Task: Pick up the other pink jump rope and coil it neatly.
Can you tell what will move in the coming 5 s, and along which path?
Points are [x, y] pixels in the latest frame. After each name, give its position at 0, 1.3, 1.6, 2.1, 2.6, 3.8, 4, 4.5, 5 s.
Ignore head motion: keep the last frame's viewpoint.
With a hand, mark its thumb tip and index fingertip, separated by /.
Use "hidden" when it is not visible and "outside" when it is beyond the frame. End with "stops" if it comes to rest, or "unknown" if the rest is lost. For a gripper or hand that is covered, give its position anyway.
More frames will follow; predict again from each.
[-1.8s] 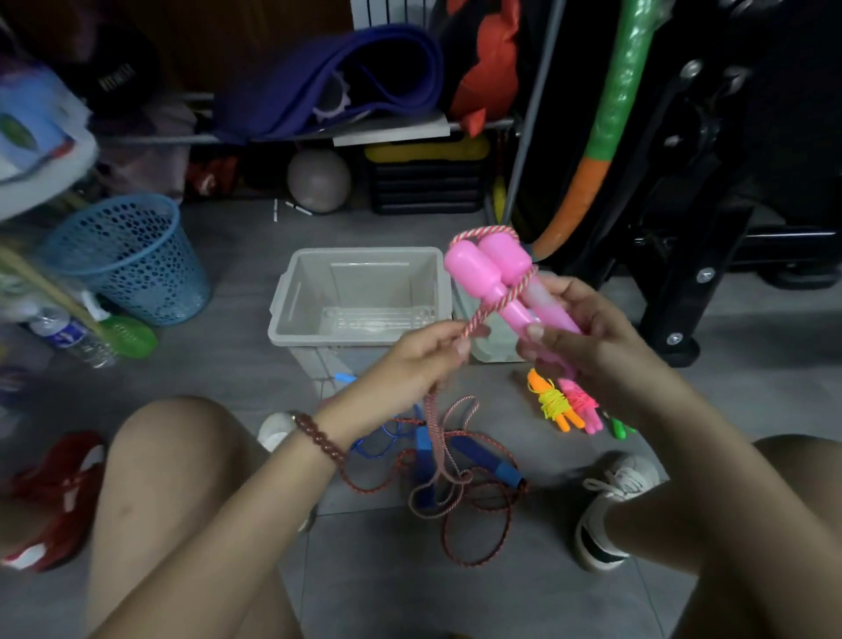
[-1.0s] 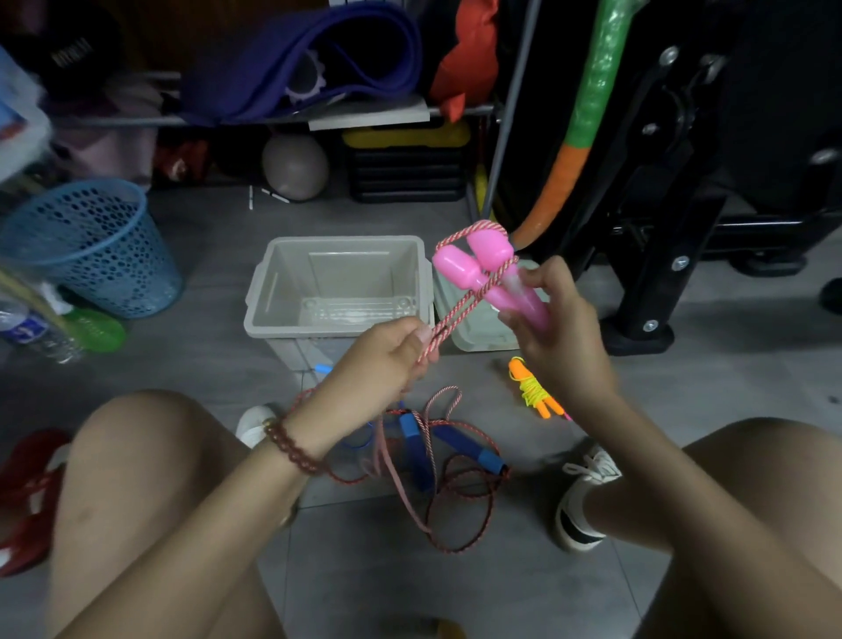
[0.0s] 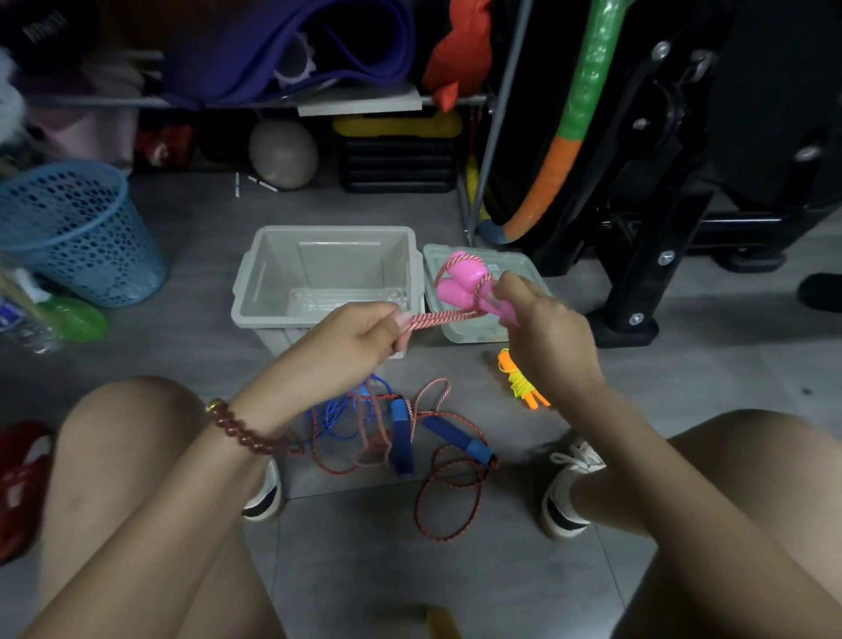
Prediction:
pink jump rope with red-and-white striped cord: [476, 292] [508, 221] [499, 228] [510, 215] [532, 227] [405, 448] [416, 457] [526, 238] [533, 241]
left hand: [417, 309]/[403, 353] [438, 309]/[450, 337] [411, 289]/[422, 326] [413, 308]/[437, 329] [435, 304]/[427, 355] [388, 278]/[356, 278] [393, 286]/[367, 284] [416, 301]/[409, 331] [433, 315]/[435, 349]
right hand: [524, 324]/[507, 301] [514, 270]/[538, 237] [504, 260]/[530, 215] [512, 248]/[537, 216] [540, 258]/[552, 234] [436, 458]/[428, 444] [444, 473]/[441, 445] [533, 279]/[558, 258] [536, 265]/[574, 255]

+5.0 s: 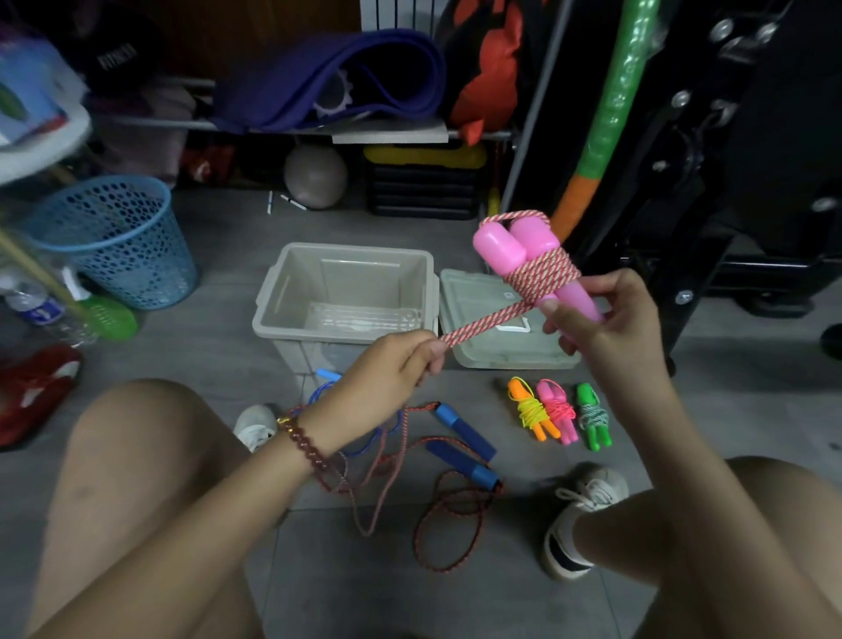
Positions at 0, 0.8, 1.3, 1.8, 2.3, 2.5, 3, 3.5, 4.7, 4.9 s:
pink jump rope with red-and-white striped cord: [541, 274] [501, 288] [518, 315] [482, 351] [442, 457] [438, 459] [458, 377] [469, 379] [466, 323] [470, 312]
left hand: [442, 338]/[441, 370] [464, 339]/[419, 374] [454, 338]/[403, 370] [399, 277]/[400, 322] [358, 263]/[374, 238] [378, 283]/[383, 277] [409, 311]/[429, 322] [416, 348]/[432, 332] [454, 344]/[453, 370] [457, 342]/[461, 367]
right hand: [544, 297]/[580, 290] [516, 320]/[531, 308] [550, 340]/[553, 329] [517, 370]/[505, 354] [475, 461]/[463, 440] [467, 465]/[459, 438] [485, 403]/[493, 377] [492, 401]/[502, 377] [487, 349]/[492, 339] [487, 336]/[512, 327]

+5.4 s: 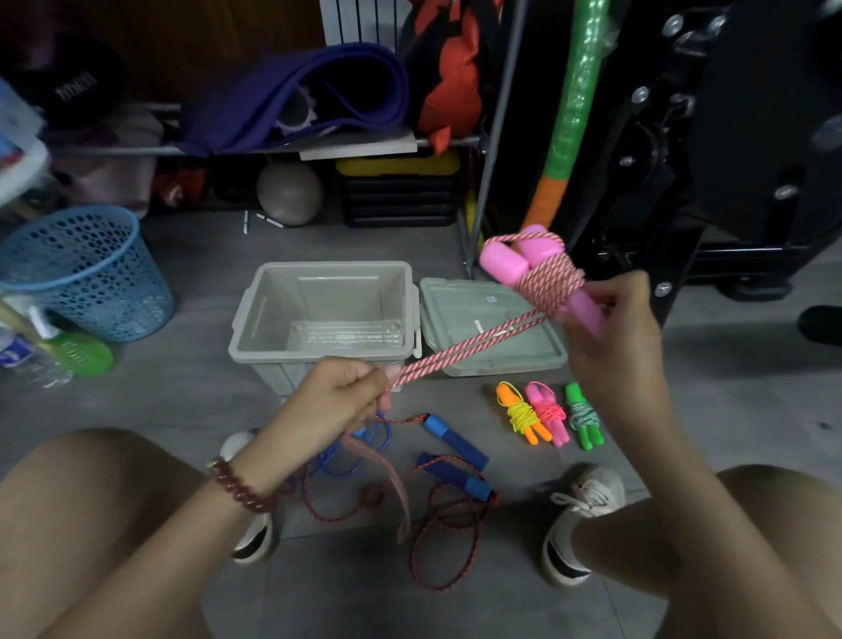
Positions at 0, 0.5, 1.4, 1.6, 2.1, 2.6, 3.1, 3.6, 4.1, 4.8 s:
pink jump rope with red-and-white striped cord: [549, 281] [478, 332] [380, 502] [400, 501] [476, 305] [475, 312] [461, 304] [483, 345] [399, 467] [480, 322]
left hand: [391, 362]/[381, 405] [450, 425]/[400, 440] [369, 322]/[341, 336] [373, 325]/[358, 333] [383, 346]/[382, 379] [430, 375]/[410, 417] [426, 361]/[411, 401] [418, 375]/[383, 385] [390, 336]/[345, 349] [379, 332]/[372, 363]
right hand: [562, 311]/[586, 298] [505, 353]/[505, 339] [413, 499]/[411, 476] [429, 504]/[426, 474] [490, 343]/[489, 330] [491, 332]/[518, 322] [478, 325]/[496, 324] [521, 361]/[519, 349] [443, 466]/[427, 449] [496, 360]/[517, 351]

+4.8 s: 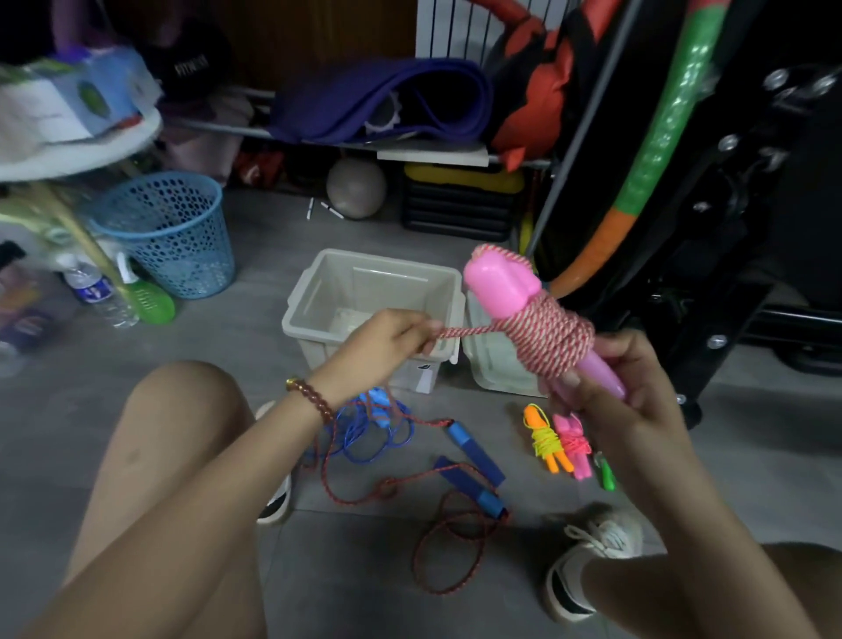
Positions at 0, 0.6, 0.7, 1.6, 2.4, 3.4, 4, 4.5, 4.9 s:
pink jump rope with red-and-white striped cord: [546, 332] [553, 325] [541, 324] [472, 466] [569, 332] [495, 427] [520, 343] [493, 356] [495, 355]
left hand: [444, 326]/[431, 353] [512, 362]/[461, 392] [508, 362]/[457, 390] [485, 384]/[445, 378] [497, 355]/[455, 386] [487, 370]/[469, 369] [495, 351]/[459, 383] [473, 360]/[450, 382] [480, 362]/[460, 361]
right hand: [559, 369]/[580, 365] [574, 353]/[592, 352] [558, 352]/[575, 351] [505, 475]/[512, 454] [584, 355]/[605, 351] [518, 449]/[531, 423] [531, 372]/[545, 364] [512, 382]/[526, 378] [517, 387]/[527, 386]

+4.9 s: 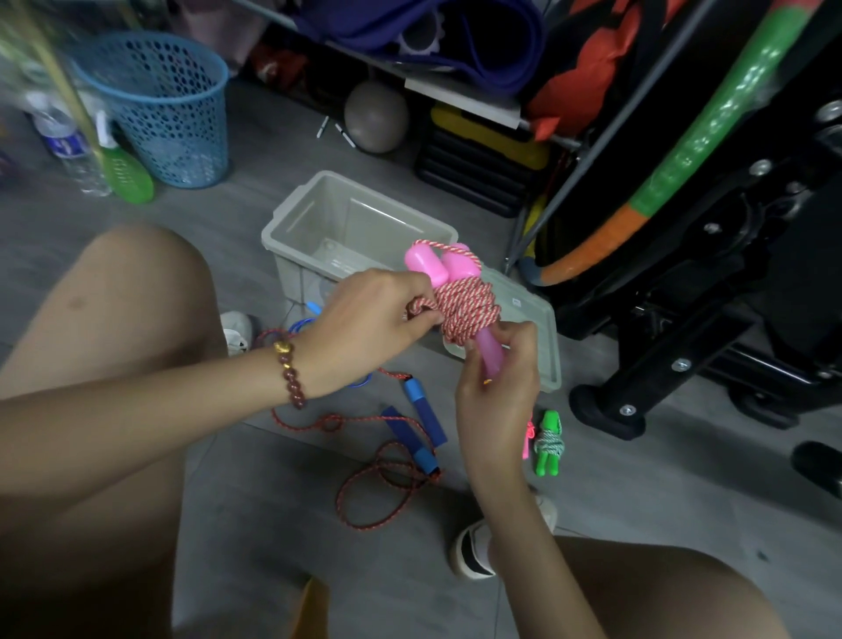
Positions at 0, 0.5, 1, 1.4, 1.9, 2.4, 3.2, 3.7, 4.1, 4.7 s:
pink jump rope with red-and-white striped cord: [463, 307] [487, 280] [485, 274] [468, 280] [457, 263] [483, 296] [470, 309] [473, 313] [464, 322] [463, 335]
left hand: [446, 310]/[427, 305] [496, 315]/[454, 278] [467, 275]/[452, 270] [469, 271]/[438, 280] [479, 288]/[442, 265] [481, 328]/[476, 300] [467, 302]/[469, 301] [459, 305]/[471, 295] [455, 297]/[448, 296] [455, 311]/[449, 310]
right hand: [477, 346]/[486, 345] [480, 336]/[484, 333] [482, 332]/[484, 319] [467, 342]/[470, 330] [439, 339]/[449, 313] [479, 318]/[487, 266] [459, 331]/[482, 305] [472, 322]/[487, 302] [446, 335]/[469, 323] [443, 351]/[478, 334]

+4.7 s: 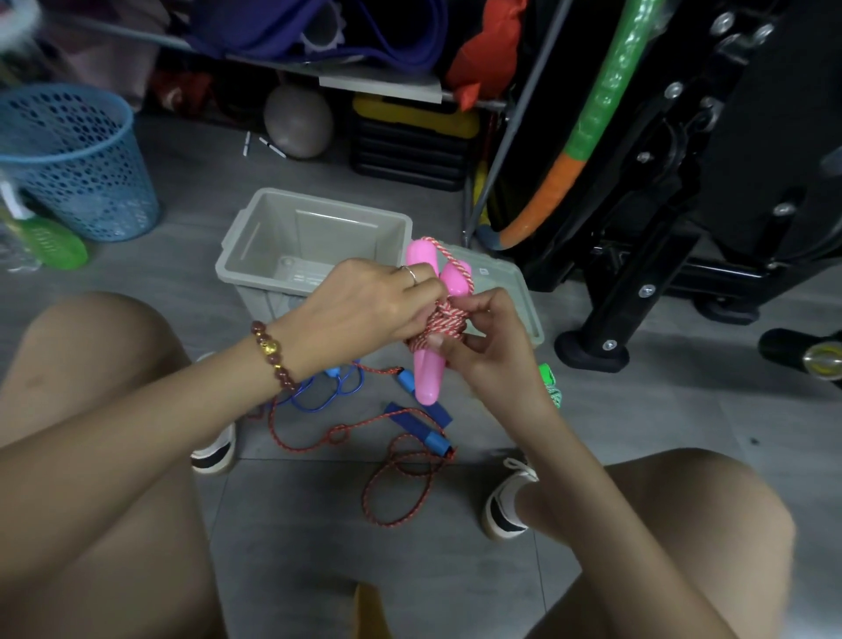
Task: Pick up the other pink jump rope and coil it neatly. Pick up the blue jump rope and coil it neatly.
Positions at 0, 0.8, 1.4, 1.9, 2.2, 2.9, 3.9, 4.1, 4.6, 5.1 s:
pink jump rope with red-and-white striped cord: [442, 319] [443, 316] [461, 298] [435, 286] [424, 305] [575, 399] [577, 411] stops
blue jump rope with light blue handles: [326, 383] [326, 383] [326, 383] [326, 383] [326, 383] [326, 383] [326, 383] [326, 383] [272, 308] [279, 312]
left hand: [428, 298]/[423, 298] [426, 301]/[447, 306] [448, 308]/[459, 300] [429, 307]/[432, 304] [433, 306]/[427, 295] [536, 349]/[550, 351] [422, 372]/[436, 372] [351, 350]/[361, 351] [266, 340]/[279, 337] [265, 361]/[277, 357]
right hand: [427, 339]/[455, 314] [433, 334]/[449, 295] [443, 331]/[461, 265] [444, 336]/[450, 259] [425, 338]/[438, 268] [588, 408]/[592, 401] [474, 390]/[464, 383] [394, 364]/[388, 360] [328, 377]/[336, 365] [313, 378]/[326, 371]

